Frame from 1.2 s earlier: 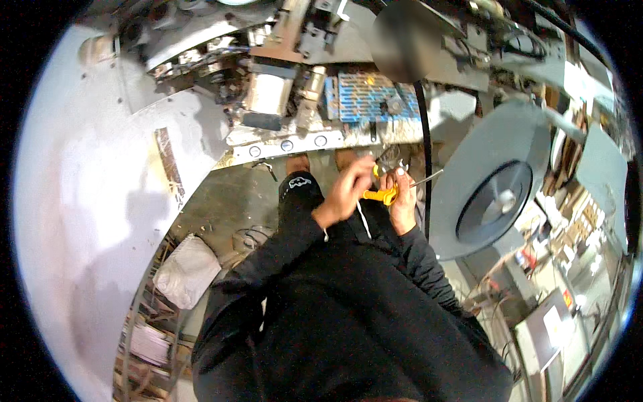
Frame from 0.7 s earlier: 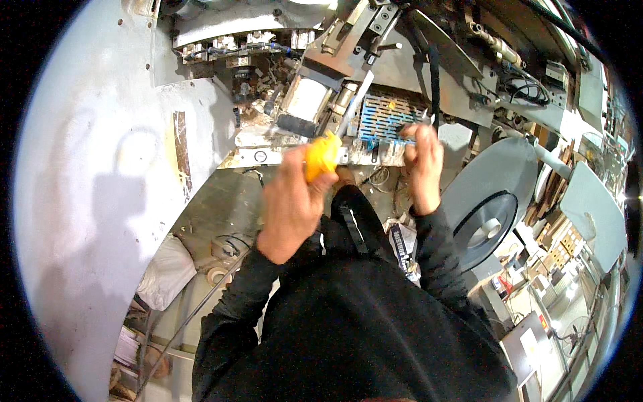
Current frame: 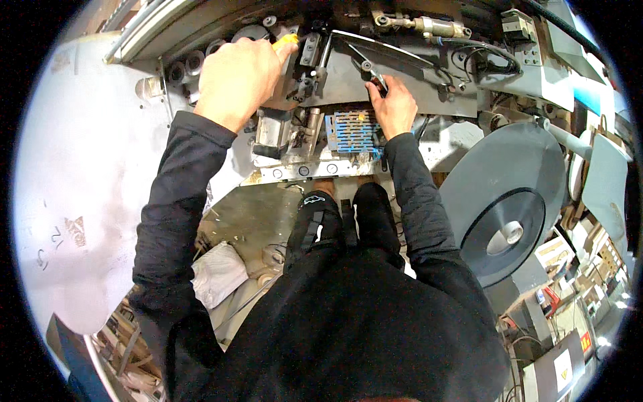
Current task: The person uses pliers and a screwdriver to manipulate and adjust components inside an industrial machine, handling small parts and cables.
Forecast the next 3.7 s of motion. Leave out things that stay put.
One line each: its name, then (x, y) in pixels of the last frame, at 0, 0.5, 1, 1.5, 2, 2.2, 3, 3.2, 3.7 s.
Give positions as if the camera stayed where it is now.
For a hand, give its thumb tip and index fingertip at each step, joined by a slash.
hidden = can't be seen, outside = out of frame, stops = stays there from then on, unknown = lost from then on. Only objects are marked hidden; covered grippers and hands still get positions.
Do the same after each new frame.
yellow-handled screwdriver: (286, 43) (336, 38) (342, 45) (295, 24) (306, 24) (306, 23) (235, 234) (213, 282) (74, 309)
small silver wrench: (378, 77) (376, 84) (372, 87) (370, 86) (371, 83) (372, 80) (410, 61) (406, 64) (376, 102)
left hand: (296, 52)/(258, 63) (344, 50)/(304, 51) (333, 58)/(315, 52) (299, 33)/(262, 35) (295, 25)/(284, 17) (292, 20)/(284, 14) (237, 237)/(239, 231) (210, 275)/(210, 266) (76, 317)/(63, 301)
right hand: (372, 86)/(386, 80) (372, 89)/(382, 86) (370, 90)/(380, 91) (368, 90)/(378, 91) (368, 87)/(379, 88) (370, 84)/(381, 83) (410, 73)/(417, 59) (418, 72)/(423, 56) (374, 110)/(384, 95)

